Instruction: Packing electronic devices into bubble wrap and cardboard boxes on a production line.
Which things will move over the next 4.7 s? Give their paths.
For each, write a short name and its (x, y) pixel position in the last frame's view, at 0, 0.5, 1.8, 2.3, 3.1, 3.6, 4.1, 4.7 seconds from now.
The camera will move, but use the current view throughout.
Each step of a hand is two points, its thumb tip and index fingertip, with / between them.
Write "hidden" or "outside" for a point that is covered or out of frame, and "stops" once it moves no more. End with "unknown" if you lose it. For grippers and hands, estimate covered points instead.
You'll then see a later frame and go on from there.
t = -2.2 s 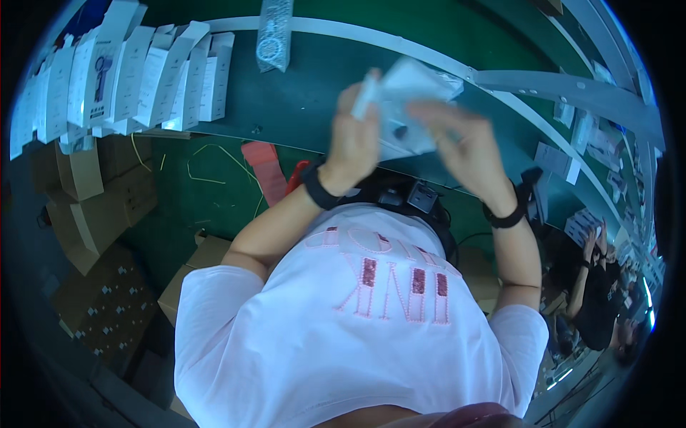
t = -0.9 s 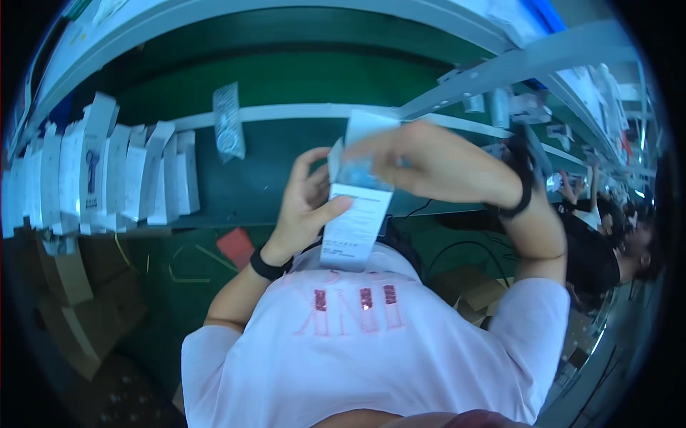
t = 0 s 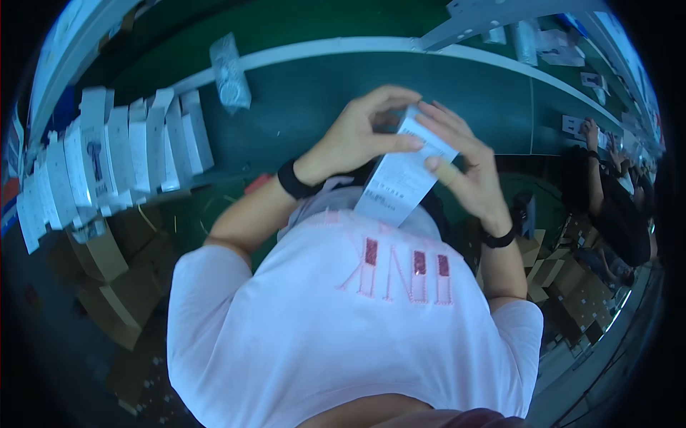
white cardboard product box: (405, 171) (523, 116) (534, 126) stops
white cardboard product box: hidden hidden (397, 115) (439, 107) hidden hidden (426, 103) (426, 103)
white cardboard product box: hidden (547, 37) (547, 37) (531, 33) (468, 84) stops
white cardboard product box: hidden (563, 49) (563, 49) (554, 39) (499, 123) (494, 116) stops
bubble-wrapped handheld fan: hidden (494, 18) (494, 18) (494, 18) (421, 4) (428, 31) (578, 93) (388, 148)
bubble-wrapped handheld fan: hidden (528, 34) (528, 34) (528, 34) (528, 34) (485, 22) (570, 83) (467, 132)
bubble-wrapped handheld fan: hidden (538, 26) (538, 26) (538, 26) (538, 26) (494, 11) (570, 63) (432, 59)
left hand: (414, 146)/(417, 101) (412, 12)/outside (406, 102)/(397, 95) (462, 101)/(453, 71) (441, 24)/(434, 15) (439, 34)/(430, 25) (543, 98)/(545, 78) (395, 180)/(391, 110)
right hand: (429, 160)/(423, 120) (545, 116)/(541, 113) (521, 35)/(545, 34) (537, 38)/(542, 38) (501, 88)/(499, 80) (460, 22)/(489, 9) (561, 76)/(550, 70) (469, 115)/(443, 94)

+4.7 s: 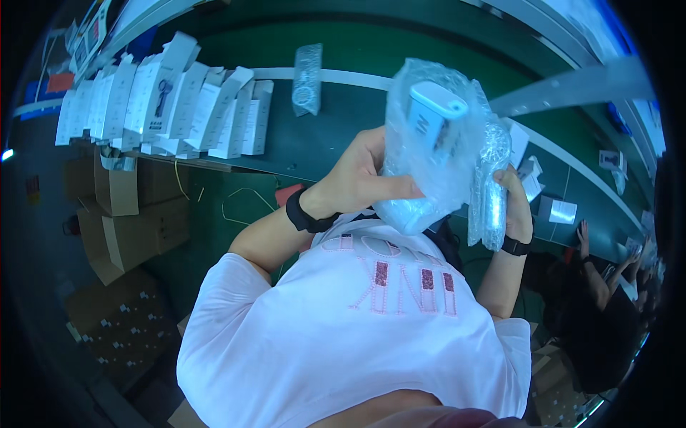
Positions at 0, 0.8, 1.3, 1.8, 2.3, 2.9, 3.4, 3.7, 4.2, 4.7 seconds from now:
bubble-wrapped handheld fan: (427, 144) (237, 116) (222, 114) (322, 142) (285, 129) stops
bubble-wrapped handheld fan: (490, 182) hidden hidden (363, 128) (372, 121) (347, 113) (315, 150) (318, 145) (325, 136) (325, 136)
bubble-wrapped handheld fan: (479, 118) hidden hidden (362, 93) (362, 93) (362, 93) (383, 101) (374, 107) (348, 103) (337, 105)
left hand: (422, 197)/(434, 143) (288, 135)/(271, 79) (312, 130)/(296, 83) (343, 146)/(326, 131) (385, 147)/(390, 115) (367, 154)/(363, 102) (318, 151)/(311, 151) (359, 142)/(332, 93) (378, 165)/(380, 113) (336, 132)/(353, 97)
right hand: (498, 176)/(482, 154) (391, 77)/(395, 57) (319, 135)/(291, 111) (381, 163)/(401, 157) (407, 107)/(414, 101) (368, 167)/(343, 126) (388, 128)/(405, 121) (408, 122)/(421, 111) (392, 151)/(368, 120) (369, 142)/(352, 117)

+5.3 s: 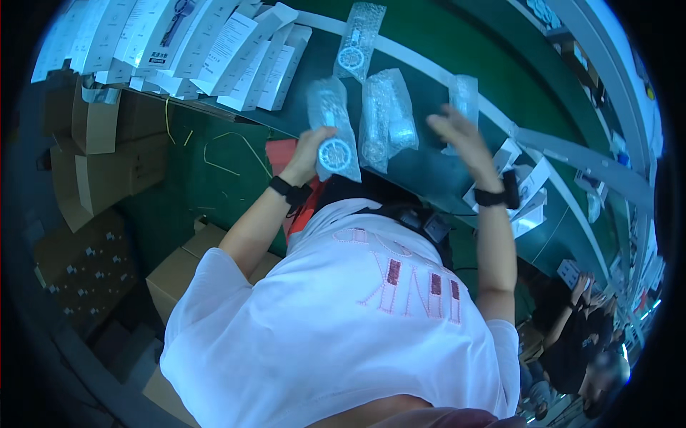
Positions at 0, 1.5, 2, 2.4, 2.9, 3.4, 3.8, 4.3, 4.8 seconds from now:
white cardboard product box: (591, 201) (591, 201) (591, 201) (591, 201) (579, 231) (467, 176) (466, 176) (436, 159) (441, 158)
bubble-wrapped handheld fan: (463, 102) (463, 102) (463, 102) (463, 102) (463, 102) (463, 102) (463, 102) (430, 106) (520, 185)
bubble-wrapped handheld fan: (359, 42) (359, 42) (360, 40) (363, 62) stops
small bagged cable: hidden hidden hidden hidden hidden hidden (503, 162) (482, 142) (482, 142)
left hand: (338, 132)/(345, 131) outside (369, 53)/(365, 24) (438, 120)/(448, 97) (511, 215)/(527, 170) (493, 170)/(470, 163) (506, 171)/(471, 158) (430, 125)/(412, 108) (456, 218)/(473, 165)
right hand: (437, 122)/(449, 109) outside (614, 305)/(621, 279) (585, 198)/(596, 197) (564, 241)/(569, 235) (510, 190)/(522, 162) (500, 165)/(496, 149) (473, 153)/(469, 145) (572, 183)/(588, 154)

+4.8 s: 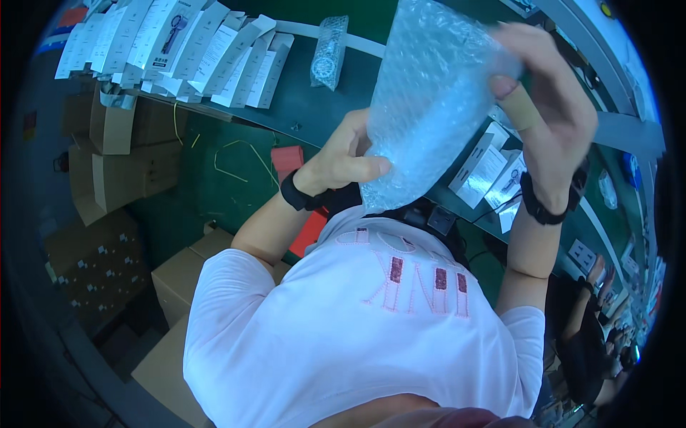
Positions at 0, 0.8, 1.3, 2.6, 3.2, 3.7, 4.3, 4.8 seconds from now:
white cardboard product box: (411, 136) (395, 111) (408, 120) (340, 128) (426, 150) (440, 193) (438, 219) (458, 219)
bubble-wrapped handheld fan: (432, 107) (440, 188) (501, 144) (340, 110) hidden hidden hidden hidden
small bagged cable: (459, 118) (459, 118) (459, 118) (461, 122) (444, 136) (465, 160) hidden hidden
left hand: (385, 168)/(411, 118) (410, 199)/(450, 189) (419, 133)/(390, 93) (357, 150)/(344, 102) (439, 187)/(435, 112) (453, 198)/(440, 106) (454, 211)/(461, 169) (471, 199)/(486, 176)
right hand: (504, 92)/(504, 46) (498, 204)/(476, 108) (538, 122)/(531, 116) (467, 116)/(475, 100) (456, 140)/(465, 139) (535, 165)/(544, 122) (478, 207)/(485, 179) (479, 228)/(487, 192)

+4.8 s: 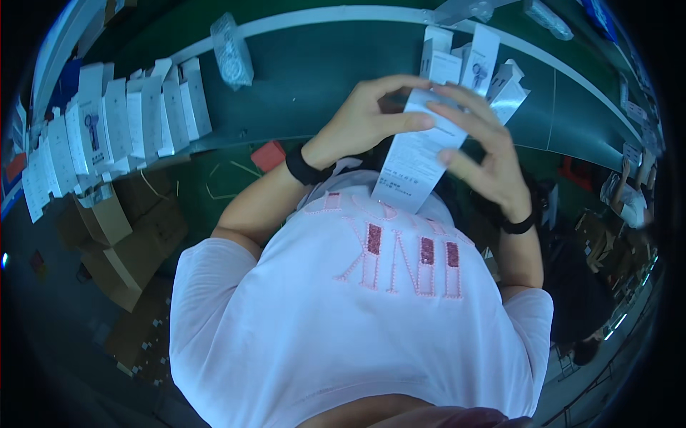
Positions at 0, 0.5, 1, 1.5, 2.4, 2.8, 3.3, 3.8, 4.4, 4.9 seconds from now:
white cardboard product box: (439, 59) (439, 59) (439, 59) (436, 69) (432, 85) (410, 96) (365, 95) (372, 148) (299, 132) (319, 139)
white cardboard product box: (420, 152) (554, 115) (562, 105) (562, 105) (562, 105) (562, 105) hidden hidden hidden hidden
bubble-wrapped handheld fan: hidden outside outside (362, 31) (514, 140) (503, 144) (511, 130) (444, 28) (302, 88) (342, 68)
small bagged cable: hidden hidden hidden hidden hidden hidden (417, 73) (404, 74) (381, 78) outside
left hand: (424, 125)/(432, 91) (409, 1)/outside outside (362, 104)/(337, 54) (427, 52)/(411, 56) (394, 56)/(413, 64) (374, 68)/(402, 85) (354, 65)/(377, 55) (246, 84)/(264, 60) (266, 58)/(317, 60)
right hand: (442, 155)/(434, 109) (581, 117)/(575, 111) (543, 85)/(552, 75) (389, 93)/(357, 54) (530, 110)/(524, 101) (524, 113)/(515, 98) (538, 84)/(527, 79) outside (385, 26)/(371, 11) outside

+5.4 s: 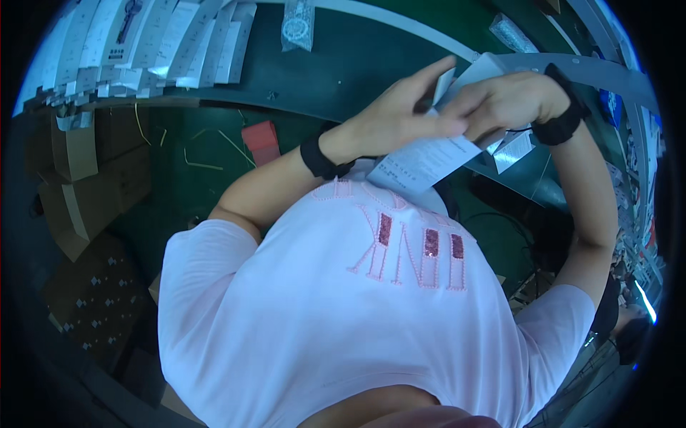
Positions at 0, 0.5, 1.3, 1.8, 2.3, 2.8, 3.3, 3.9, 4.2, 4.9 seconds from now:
white cardboard product box: (429, 155) (437, 143) (542, 160) (550, 162) (550, 162) (550, 162) (550, 162) (550, 162) (550, 162) hidden
bubble-wrapped handheld fan: hidden hidden (502, 26) (488, 14) (519, 54) (488, 20) (504, 71) (538, 139) (553, 150) (557, 163)
left hand: (455, 113)/(453, 71) (444, 131)/(456, 98) (475, 34)/outside (494, 9)/(490, 1) (445, 19)/(475, 33) outside (430, 11)/(460, 26) (504, 122)/(518, 136) (522, 126)/(536, 139) (531, 119)/(535, 131)
right hand: (457, 133)/(441, 134) (480, 118)/(474, 70) (564, 172)/(563, 166) (556, 158)/(566, 158) (515, 103)/(546, 86) (504, 86)/(535, 43) (540, 132)/(577, 116) (547, 146)/(570, 142) (553, 161)/(582, 164) (584, 158)/(580, 144)

